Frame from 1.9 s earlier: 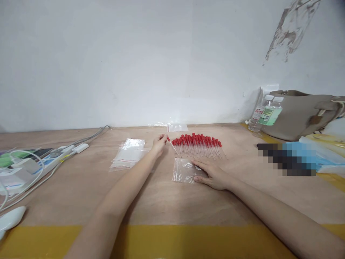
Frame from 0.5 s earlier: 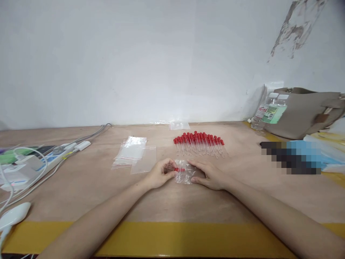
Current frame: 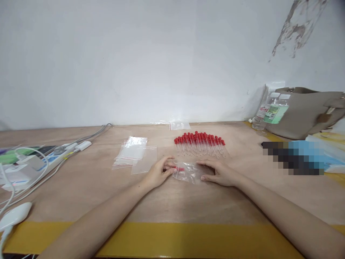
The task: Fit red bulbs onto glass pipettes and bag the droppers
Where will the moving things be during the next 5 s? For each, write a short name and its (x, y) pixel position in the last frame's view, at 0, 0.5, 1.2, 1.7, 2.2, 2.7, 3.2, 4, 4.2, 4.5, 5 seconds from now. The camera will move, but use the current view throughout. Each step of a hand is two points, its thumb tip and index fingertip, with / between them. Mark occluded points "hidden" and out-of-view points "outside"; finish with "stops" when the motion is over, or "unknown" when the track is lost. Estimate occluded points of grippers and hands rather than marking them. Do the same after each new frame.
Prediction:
red-bulb glass dropper: hidden (178, 147) (178, 145) (171, 135) (157, 160) (172, 168) (183, 170) (186, 168) stops
red-bulb glass dropper: hidden hidden hidden hidden hidden hidden hidden (179, 146) (179, 146) (178, 145) (162, 147)
left hand: (176, 169)/(175, 159) (173, 167)/(177, 162) (180, 141)/(176, 139) (175, 136)/(172, 132) (151, 152)/(150, 149) (165, 168)/(164, 165) (177, 175)/(172, 172) (172, 165)/(171, 165) (171, 150)/(169, 150) (178, 141)/(175, 141) (160, 140)/(158, 137)

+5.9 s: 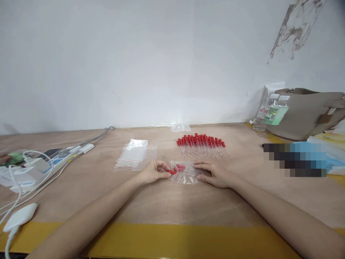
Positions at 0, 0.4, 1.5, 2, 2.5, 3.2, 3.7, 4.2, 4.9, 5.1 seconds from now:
red-bulb glass dropper: hidden hidden (180, 145) (175, 142) (156, 166) (180, 176) (185, 176) stops
red-bulb glass dropper: hidden hidden hidden (180, 150) (180, 150) (180, 150) (180, 150) (180, 148) (154, 157) (154, 162)
left hand: (173, 176)/(170, 171) (173, 175)/(171, 173) (180, 140)/(179, 140) (172, 135)/(171, 135) (148, 157)/(144, 156) (172, 178)/(170, 172) (173, 176)/(169, 168) (179, 147)/(177, 143) (155, 148)/(150, 144) (154, 157)/(146, 153)

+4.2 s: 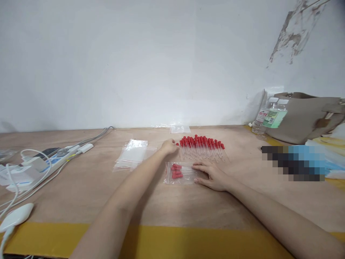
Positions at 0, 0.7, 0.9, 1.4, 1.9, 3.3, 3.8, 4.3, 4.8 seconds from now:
red-bulb glass dropper: (180, 150) (153, 158) (153, 163) (157, 177) (169, 179) (176, 177) hidden hidden hidden
left hand: (178, 148)/(176, 145) (154, 148)/(149, 145) (153, 158)/(145, 154) (158, 176)/(156, 173) (165, 181)/(163, 176) (169, 172)/(164, 176) (167, 174)/(162, 177) (166, 182)/(161, 177) (165, 175)/(160, 178)
right hand: (197, 182)/(191, 168) (197, 181)/(191, 168) (197, 181)/(191, 168) (197, 181)/(191, 168) (196, 181)/(191, 168) (195, 185)/(190, 170) (195, 186)/(190, 171) (197, 186)/(194, 175) (196, 180)/(195, 177)

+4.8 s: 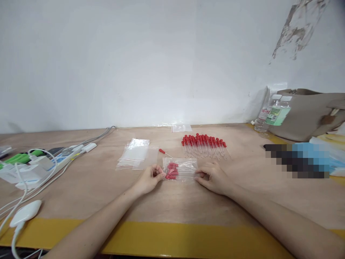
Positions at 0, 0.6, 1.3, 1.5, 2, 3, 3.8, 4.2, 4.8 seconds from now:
clear zip bag: (180, 170) (180, 170) (177, 176) (164, 169) (154, 146) stops
red-bulb glass dropper: (167, 154) (167, 154) (167, 154) (167, 154) (167, 154) (169, 155) (206, 162) (198, 166) (186, 170)
clear zip bag: hidden hidden hidden hidden hidden (128, 138) (181, 178) (181, 177) (178, 175)
left hand: (167, 173)/(162, 176) (164, 171)/(158, 163) (170, 176)/(169, 173) (154, 164)/(151, 163) (154, 143)/(151, 143) (129, 144)/(126, 136) (184, 189)/(186, 169) (184, 190)/(186, 171) (178, 184)/(184, 171)
right hand: (197, 178)/(196, 175) (198, 175)/(195, 171) (198, 177)/(192, 172) (197, 178)/(192, 173) (198, 178)/(193, 173) (170, 159)/(169, 154) (206, 156)/(213, 154) (204, 158)/(209, 159) (190, 174)/(191, 171)

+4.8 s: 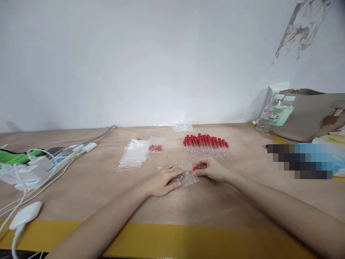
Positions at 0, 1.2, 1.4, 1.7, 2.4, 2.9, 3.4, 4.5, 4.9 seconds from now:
red-bulb glass dropper: (190, 170) (183, 171) stops
red-bulb glass dropper: hidden (208, 144) (205, 139) (202, 133) (203, 160) (192, 165) (184, 166) (183, 170) (183, 170)
red-bulb glass dropper: hidden hidden hidden hidden hidden hidden hidden (217, 144) (207, 158)
left hand: (181, 185)/(188, 171) (179, 177)/(183, 167) stops
right hand: (194, 175)/(194, 172) (203, 140)/(202, 140) (200, 134)/(201, 134) (199, 130)/(200, 130) (210, 153)/(214, 154) (199, 165)/(200, 164) (192, 166)/(192, 166) (217, 135)/(220, 136) (216, 149)/(219, 150)

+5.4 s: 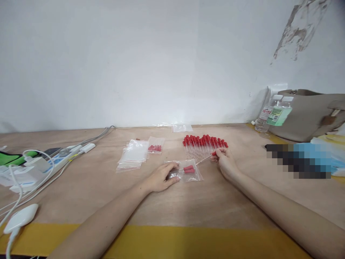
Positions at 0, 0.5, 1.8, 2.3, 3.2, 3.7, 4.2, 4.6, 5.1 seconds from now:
red-bulb glass dropper: (206, 158) (203, 158) (183, 171) stops
red-bulb glass dropper: hidden hidden hidden (205, 139) (204, 159) (194, 165) (185, 167) stops
red-bulb glass dropper: hidden hidden hidden hidden hidden hidden hidden (212, 144) (210, 135)
right hand: (215, 148)/(219, 150) (211, 151)/(216, 152) (205, 151)/(203, 151) (204, 137)/(203, 136) (211, 153)/(215, 151) (202, 161)/(205, 161) (196, 166)/(194, 167) (208, 142)/(208, 140) (209, 132)/(210, 132)

